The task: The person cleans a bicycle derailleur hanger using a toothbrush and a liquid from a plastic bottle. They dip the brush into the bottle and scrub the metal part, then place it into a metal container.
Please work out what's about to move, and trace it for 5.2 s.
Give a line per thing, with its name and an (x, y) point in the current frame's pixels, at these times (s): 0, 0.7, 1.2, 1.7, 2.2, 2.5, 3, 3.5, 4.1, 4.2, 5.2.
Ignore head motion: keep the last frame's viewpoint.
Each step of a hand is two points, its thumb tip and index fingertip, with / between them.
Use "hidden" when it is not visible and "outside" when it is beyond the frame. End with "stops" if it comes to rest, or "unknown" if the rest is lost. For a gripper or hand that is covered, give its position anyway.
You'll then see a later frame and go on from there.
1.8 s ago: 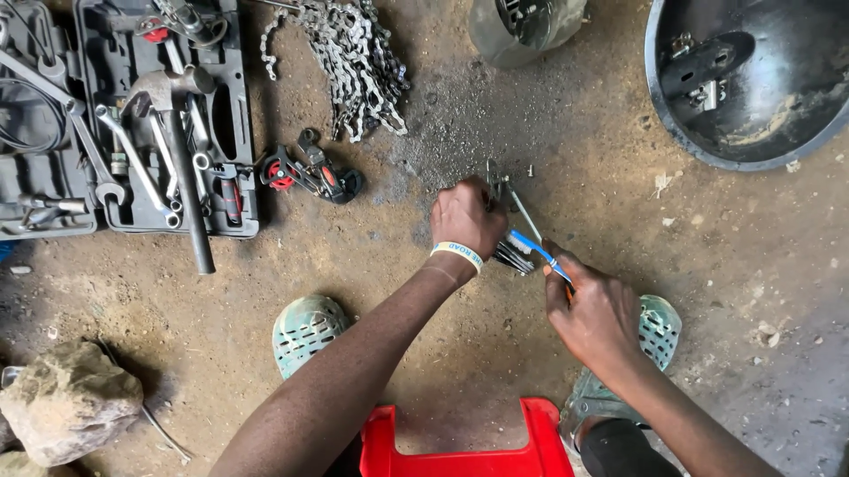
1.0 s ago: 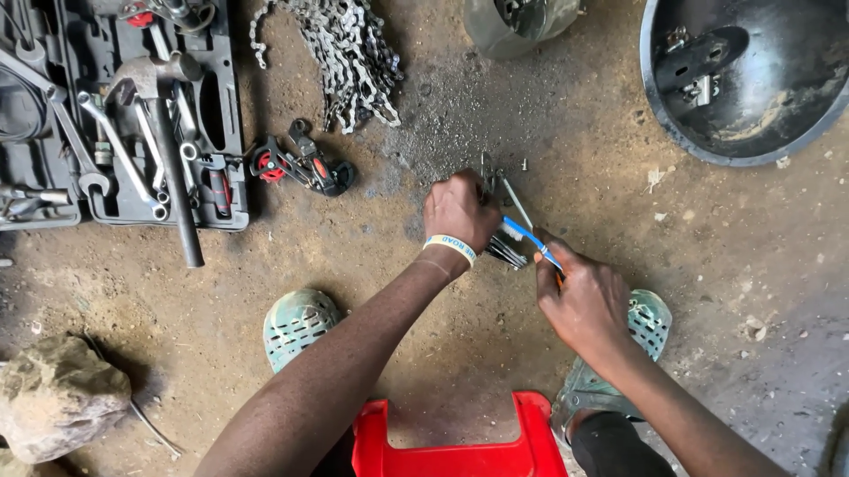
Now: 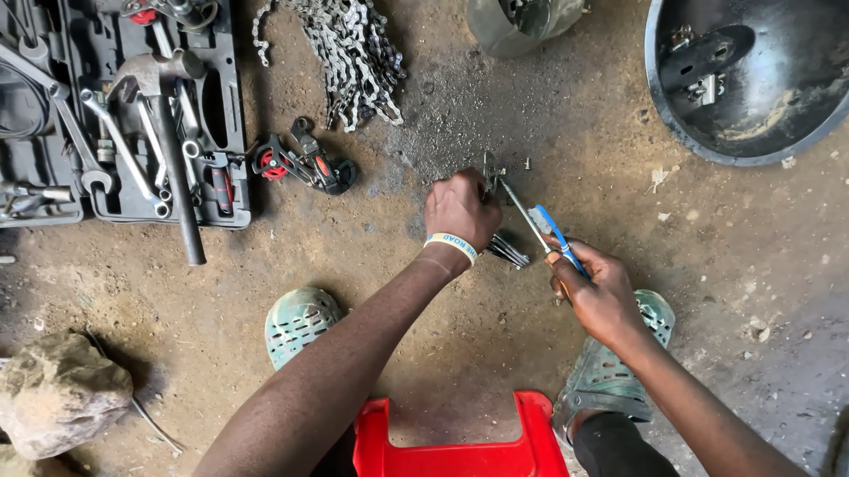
blue and white toothbrush: (564, 245) (564, 240) (558, 242) (551, 244) (564, 243) (590, 258) (591, 261) (565, 289) (558, 234) (556, 224) (540, 26)
orange-handled screwdriver: (541, 242) (540, 244) (534, 245) (533, 245) (550, 242) (565, 245) (561, 228) (534, 256) (544, 215) (527, 211) (553, 195)
silver metal derailleur hanger plate: (491, 179) (491, 178) (490, 179) (490, 181) (487, 182) (466, 179) (465, 181) (459, 171) (450, 165) (449, 163) (474, 134)
left hand: (491, 201)/(484, 196) (490, 201)/(485, 196) (492, 204)/(484, 196) (491, 204)/(484, 196) (489, 204)/(487, 204) (452, 187)/(465, 188) (463, 187)/(480, 194) (459, 188)/(473, 182) (450, 185)/(446, 193) (451, 183)/(444, 191) (472, 170)/(469, 165)
right hand: (550, 259)/(537, 242) (547, 251)/(537, 227) (544, 254)/(536, 231) (539, 260)/(528, 244) (551, 260)/(540, 246) (574, 268)/(562, 253) (574, 269)/(558, 269) (551, 297)/(543, 250) (552, 256)/(553, 247) (547, 248)/(552, 238) (553, 43)/(542, 45)

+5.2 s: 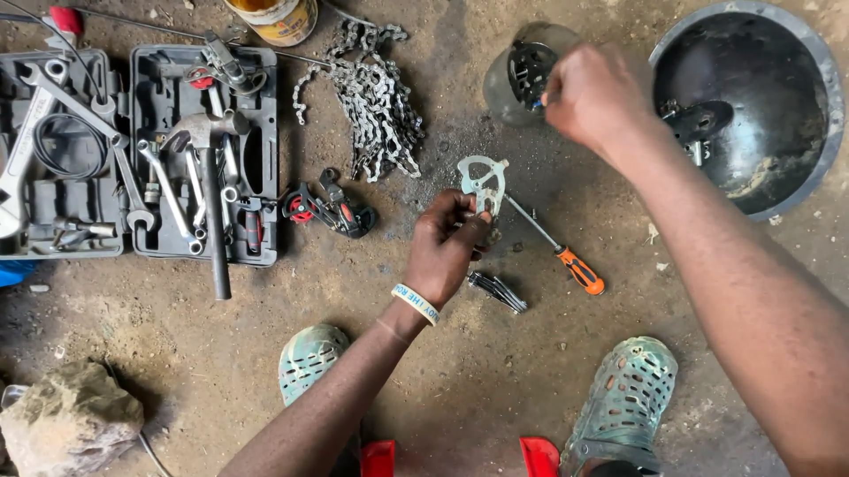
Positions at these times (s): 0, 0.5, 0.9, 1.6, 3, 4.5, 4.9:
blue and white toothbrush: (544, 101) (554, 213) (553, 230) (545, 233) (538, 265) (576, 91) (558, 237)
silver metal derailleur hanger plate: (486, 191) (492, 195) (492, 198) (490, 201) (490, 188) (466, 194) (477, 194)
left hand: (483, 221)/(480, 217) (488, 223)/(488, 213) (487, 227)/(487, 216) (481, 230)/(480, 218) (486, 222)/(483, 207) (476, 200)/(475, 203) (479, 195)/(485, 196)
right hand: (555, 114)/(545, 116) (574, 231)/(566, 214) (557, 254)/(553, 244) (565, 260)/(560, 249) (550, 300)/(549, 293) (594, 89)/(587, 85) (589, 254)/(580, 247)

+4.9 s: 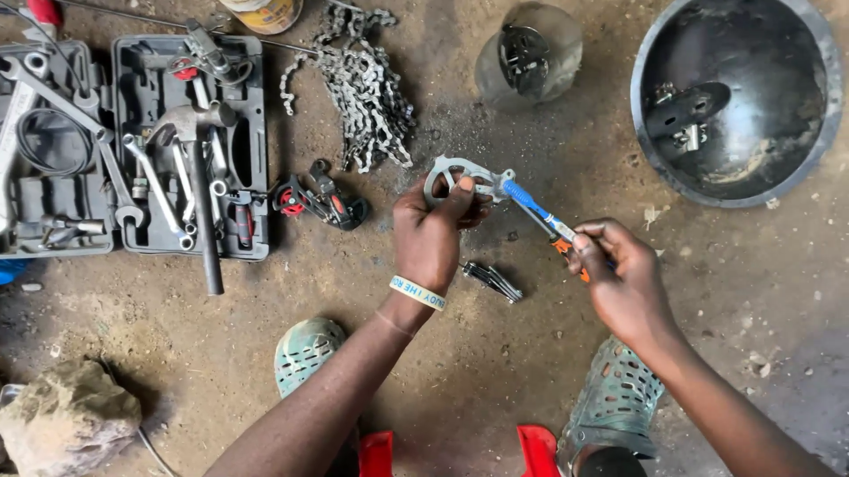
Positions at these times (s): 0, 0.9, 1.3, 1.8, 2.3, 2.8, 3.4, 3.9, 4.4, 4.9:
blue and white toothbrush: (552, 223) (555, 229) (545, 233) (549, 233) (563, 242) (563, 245) (566, 237) (594, 241) (600, 237) (611, 238)
silver metal derailleur hanger plate: (467, 180) (455, 186) (466, 182) (491, 209) (493, 201) (497, 207) (508, 217) (480, 196) (502, 192) (512, 193)
left hand: (469, 181)/(475, 183) (445, 188)/(452, 191) (459, 181)/(466, 185) (491, 212)/(492, 211) (468, 190)/(490, 204) (479, 202)/(490, 205) (490, 207)/(506, 217) (454, 194)/(463, 203) (474, 189)/(490, 187) (481, 192)/(504, 188)
right hand: (583, 239)/(574, 232) (581, 252)/(572, 244) (570, 258)/(562, 250) (578, 261)/(567, 251) (590, 261)/(581, 267) (591, 257)/(585, 259) (597, 249)/(587, 248) (617, 257)/(613, 257) (625, 246)/(617, 251) (648, 246)/(640, 245)

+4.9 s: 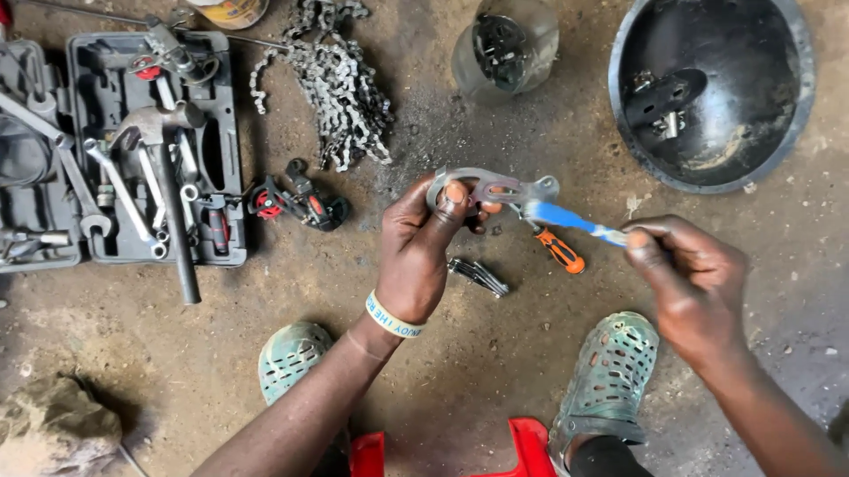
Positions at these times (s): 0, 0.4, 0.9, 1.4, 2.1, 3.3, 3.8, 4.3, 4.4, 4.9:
blue and white toothbrush: (594, 231) (581, 235) (604, 218) (592, 224) (560, 87) (539, 199) (559, 189) (568, 181) (545, 200) (584, 183)
silver metal derailleur hanger plate: (492, 189) (492, 185) (489, 180) (507, 231) (472, 179) (502, 180) (488, 186) (487, 183) (485, 179) (496, 200)
left hand: (461, 189)/(485, 184) (458, 185)/(480, 182) (451, 178)/(473, 176) (488, 214)/(519, 241) (455, 194)/(464, 195) (468, 196)/(487, 204) (462, 199)/(464, 216) (460, 198)/(456, 224) (451, 192)/(464, 200) (459, 204)/(462, 221)
right hand: (631, 238)/(623, 237) (614, 246)/(604, 237) (631, 233)/(624, 226) (564, 240)/(574, 222) (603, 79)/(606, 76) (575, 205)/(568, 204) (584, 202)/(576, 187) (592, 194)/(586, 178) (573, 199)/(557, 198) (602, 185)/(601, 190)

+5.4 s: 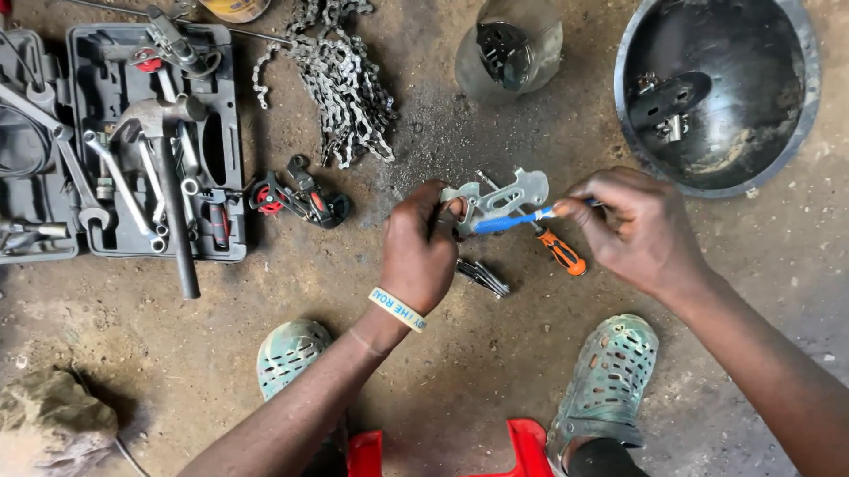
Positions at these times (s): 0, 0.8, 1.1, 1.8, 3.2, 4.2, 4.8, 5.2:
blue and white toothbrush: (537, 216) (550, 200) (528, 211) (545, 159) (560, 125) (527, 197) (505, 205) (546, 195)
silver metal derailleur hanger plate: (496, 200) (494, 194) (494, 186) (520, 156) (490, 131) (438, 97) (454, 114) (471, 111)
left hand: (456, 207)/(458, 215) (457, 201)/(463, 209) (455, 196)/(457, 209) (477, 166)/(478, 179) (482, 139)/(482, 147) (428, 105)/(436, 115) (445, 119)/(451, 127) (461, 126)/(467, 127)
right hand: (562, 206)/(563, 207) (583, 190)/(574, 193) (550, 202)/(565, 211) (563, 163)/(561, 166) (573, 142)/(554, 156) (542, 203)/(535, 212) (524, 208)/(517, 215) (564, 195)/(561, 203)

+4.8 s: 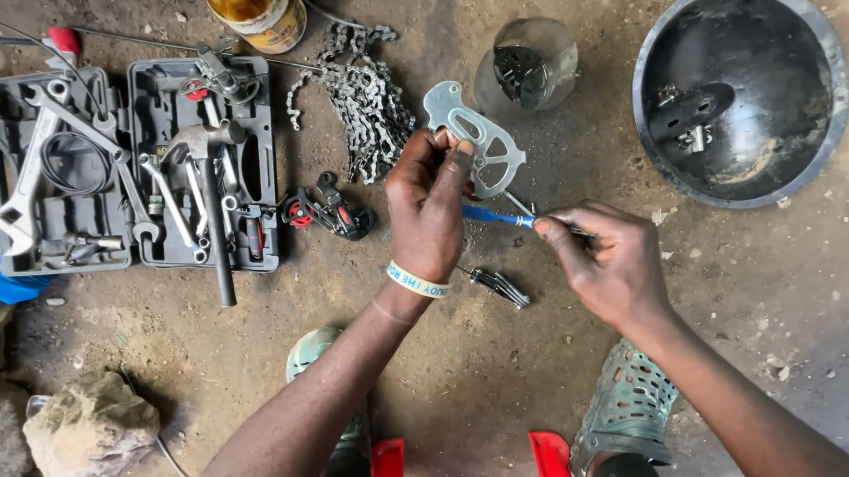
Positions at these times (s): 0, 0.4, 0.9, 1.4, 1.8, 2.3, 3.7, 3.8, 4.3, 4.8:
blue and white toothbrush: (524, 221) (564, 211) (545, 210) (644, 162) (645, 154) (597, 304) (523, 302) (529, 276) (629, 211) (581, 42)
silver metal derailleur hanger plate: (474, 138) (490, 136) (503, 141) (495, 162) (523, 168) (570, 175) (516, 221) (505, 219) (525, 205) (544, 76)
left hand: (465, 142)/(471, 149) (480, 149)/(486, 150) (492, 160)/(493, 168) (488, 171)/(485, 186) (516, 181)/(513, 187) (496, 196)/(499, 181) (473, 197)/(473, 193) (466, 196)/(464, 192) (471, 191)/(472, 185) (477, 151)/(486, 136)
right hand: (542, 224)/(536, 230) (582, 212)/(580, 218) (564, 214)/(586, 213) (625, 189)/(612, 179) (588, 194)/(585, 186) (590, 238)/(587, 233) (538, 266)/(535, 268) (547, 273)/(567, 265) (572, 225)/(568, 223) (571, 61)/(582, 86)

